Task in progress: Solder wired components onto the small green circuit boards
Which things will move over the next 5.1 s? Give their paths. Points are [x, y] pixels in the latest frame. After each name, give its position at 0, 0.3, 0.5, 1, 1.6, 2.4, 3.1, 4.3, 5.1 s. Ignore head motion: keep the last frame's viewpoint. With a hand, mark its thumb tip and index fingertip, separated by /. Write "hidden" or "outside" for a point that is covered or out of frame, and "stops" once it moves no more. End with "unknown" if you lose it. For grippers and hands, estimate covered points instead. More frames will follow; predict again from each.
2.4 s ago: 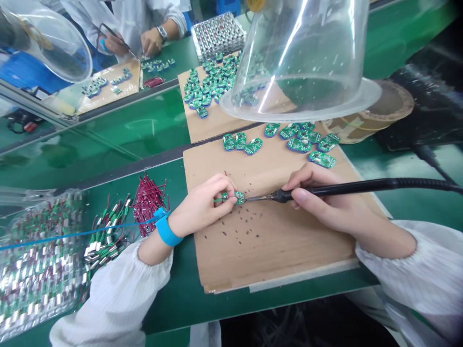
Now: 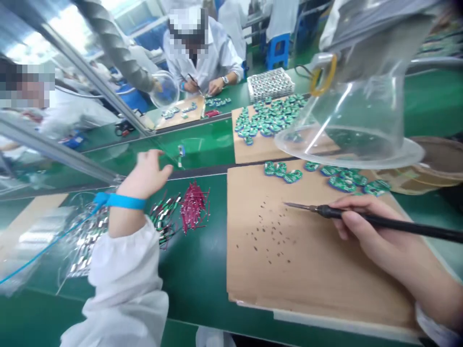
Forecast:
black soldering iron: [358, 218] [326, 201] [307, 196] [307, 225] [306, 219] [302, 226] [349, 226] [353, 223] [348, 225]
small green circuit board: [181, 151] [159, 142] stops
small green circuit board: [293, 176] [293, 176] [291, 186] [283, 214] [285, 213] [281, 210] [276, 210] stops
short red wire: hidden hidden hidden hidden [229, 196] [267, 205] [267, 213] stops
left hand: [194, 177]/[192, 174] [196, 194]/[194, 190] [202, 195]/[200, 197] [193, 187]/[192, 189] [228, 200]/[226, 202] [263, 209]/[265, 209] [266, 213]/[263, 217] [265, 214]/[257, 220] [265, 212]/[256, 220]
right hand: [341, 212]/[332, 208] [309, 198]/[299, 192] [296, 193]/[289, 186] [285, 229]/[282, 217] [288, 226]/[282, 210] [284, 224]/[276, 210] [316, 212]/[310, 202] [319, 216]/[321, 215] [313, 221]/[317, 219]

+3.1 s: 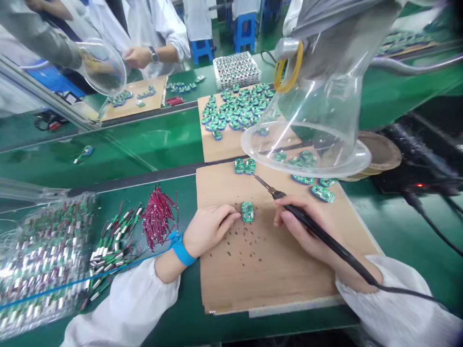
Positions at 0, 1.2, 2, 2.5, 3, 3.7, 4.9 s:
black soldering iron: [311, 225] [314, 222] [310, 224] [310, 226] [310, 224] [311, 224] [345, 202]
left hand: [238, 216]/[235, 220] [237, 217]/[229, 226] [237, 216]/[228, 225] [237, 216]/[226, 226] [238, 215]/[229, 225] [237, 216]/[232, 224] [237, 217]/[233, 224]
right hand: [283, 212]/[278, 203] [286, 217]/[288, 217] [281, 221]/[284, 220] [280, 222]/[285, 222] [280, 220]/[283, 220] [283, 219]/[286, 219] [319, 188]/[319, 195]

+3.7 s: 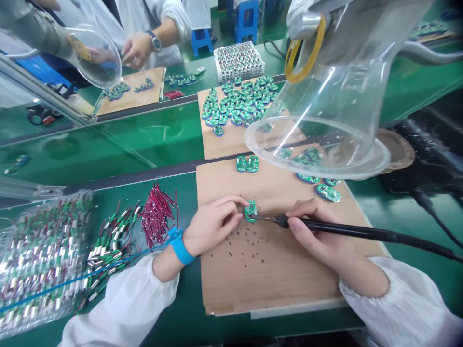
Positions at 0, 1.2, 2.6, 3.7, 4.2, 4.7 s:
black soldering iron: [318, 226] [356, 203] [339, 216] [341, 218] [356, 216] [341, 225]
right hand: [287, 219]/[291, 220] [327, 188]/[327, 195] [302, 203]/[307, 205] [308, 204]/[311, 205] [331, 202]/[330, 208] [312, 213]/[316, 218]

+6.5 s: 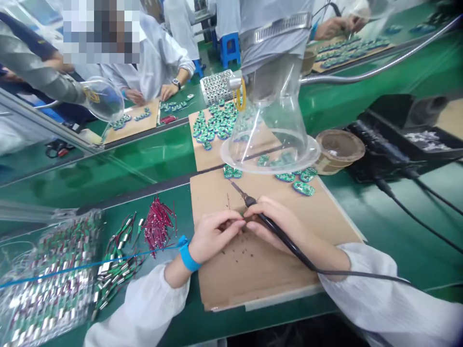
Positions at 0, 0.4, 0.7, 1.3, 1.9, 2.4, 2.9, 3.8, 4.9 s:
black soldering iron: [273, 227] [273, 226] [274, 228] [306, 206] [300, 211] [301, 215] [301, 214] [310, 204] [297, 212]
wired metal connector: [237, 221] [235, 220] [231, 218] [225, 214] stops
left hand: [243, 223]/[243, 223] [243, 221]/[242, 222] [241, 220]/[239, 222] [235, 219]/[235, 222] [235, 220]/[235, 223] [236, 220]/[234, 223] [235, 220]/[234, 222] [237, 220]/[233, 222] [235, 217]/[232, 221]
right hand: [248, 225]/[247, 218] [249, 221]/[249, 221] [247, 222]/[250, 224] [283, 203]/[285, 206] [276, 210]/[279, 213] [279, 213]/[282, 214] [276, 214]/[280, 215] [292, 198]/[295, 205] [274, 209]/[279, 214]

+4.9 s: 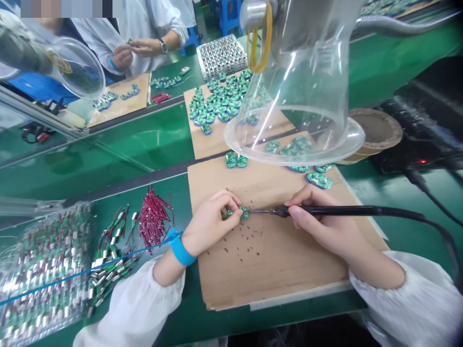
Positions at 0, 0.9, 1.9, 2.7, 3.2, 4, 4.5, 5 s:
black soldering iron: [317, 211] [318, 213] [337, 205] [341, 199] [311, 222] [261, 238] [268, 245] [292, 235]
small green circuit board: [244, 213] [244, 213] [243, 217] [44, 167] stops
small green circuit board: [242, 160] [242, 160] [242, 160] [247, 193] [250, 217] [250, 226] [251, 231] [249, 222]
wired metal connector: [229, 214] [229, 215] [230, 220] [121, 191] [43, 170] stops
left hand: [239, 212]/[236, 217] [239, 214]/[236, 217] [239, 232]/[240, 221] [162, 171]/[159, 150] [244, 222]/[258, 210] [133, 213]/[140, 213] [228, 220]/[232, 219] [236, 221]/[235, 227]
right hand: [288, 206]/[293, 212] [288, 209]/[296, 216] [308, 194]/[312, 205] [315, 189]/[306, 184] [286, 213]/[278, 208] [260, 234]/[239, 227] [255, 236]/[241, 225] [268, 225]/[261, 216]

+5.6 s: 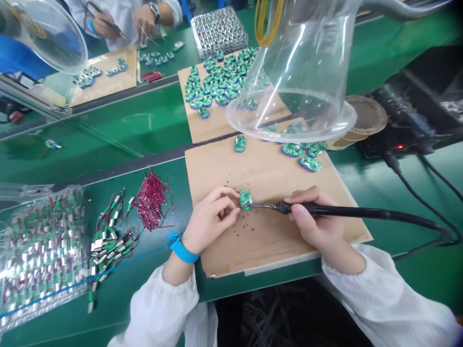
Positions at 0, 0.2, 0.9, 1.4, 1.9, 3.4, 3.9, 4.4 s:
black soldering iron: [318, 209] [317, 210] [312, 212] [311, 213] [310, 213] [264, 210] hidden hidden
short red wire: [239, 207] [239, 208] [240, 207] [240, 207] [240, 207] [226, 208] hidden hidden
left hand: [235, 211]/[234, 217] [236, 211]/[234, 218] [237, 207]/[232, 215] [237, 207]/[232, 215] [236, 208]/[232, 216] [186, 207]/[189, 201] [95, 289]/[72, 287] [99, 294]/[74, 292]
right hand: [289, 206]/[288, 203] [288, 207]/[288, 206] [280, 210]/[281, 206] [281, 210]/[280, 207] [282, 211]/[281, 208] [249, 203]/[240, 194] unknown

